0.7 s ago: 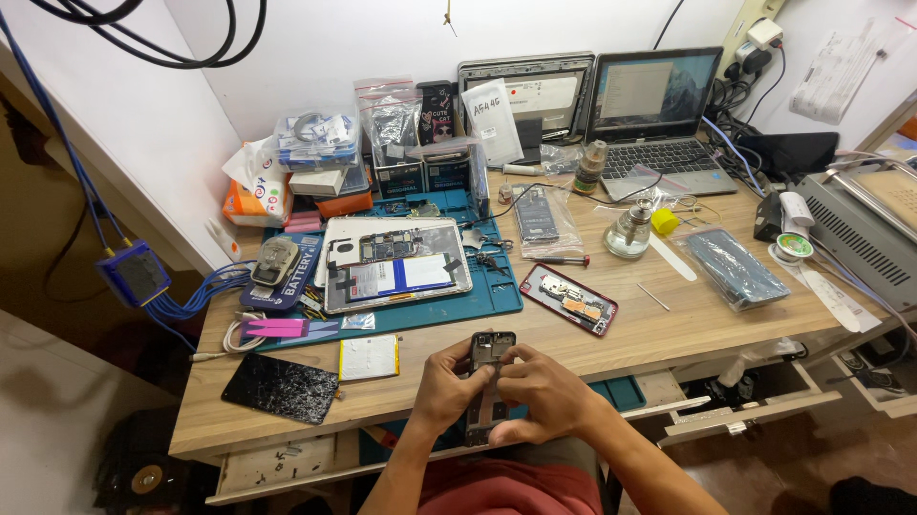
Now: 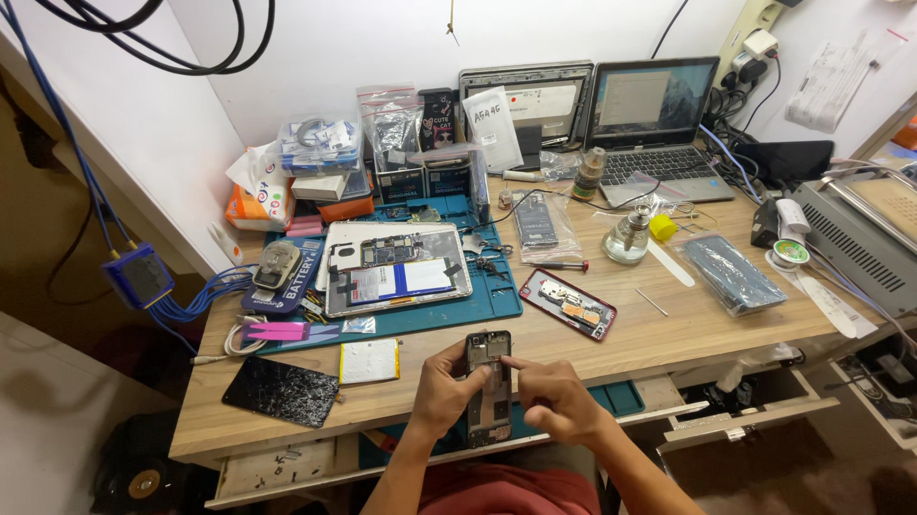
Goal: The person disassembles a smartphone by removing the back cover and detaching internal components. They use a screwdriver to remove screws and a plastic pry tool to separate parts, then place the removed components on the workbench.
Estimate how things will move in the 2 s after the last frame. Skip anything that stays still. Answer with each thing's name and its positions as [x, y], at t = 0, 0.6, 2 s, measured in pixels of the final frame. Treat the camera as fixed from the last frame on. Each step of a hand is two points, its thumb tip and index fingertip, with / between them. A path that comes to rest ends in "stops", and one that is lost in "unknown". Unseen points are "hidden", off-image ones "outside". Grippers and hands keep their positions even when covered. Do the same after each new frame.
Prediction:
right hand: [527, 412]/[536, 413] [559, 379]/[543, 401] [498, 368]/[501, 362]

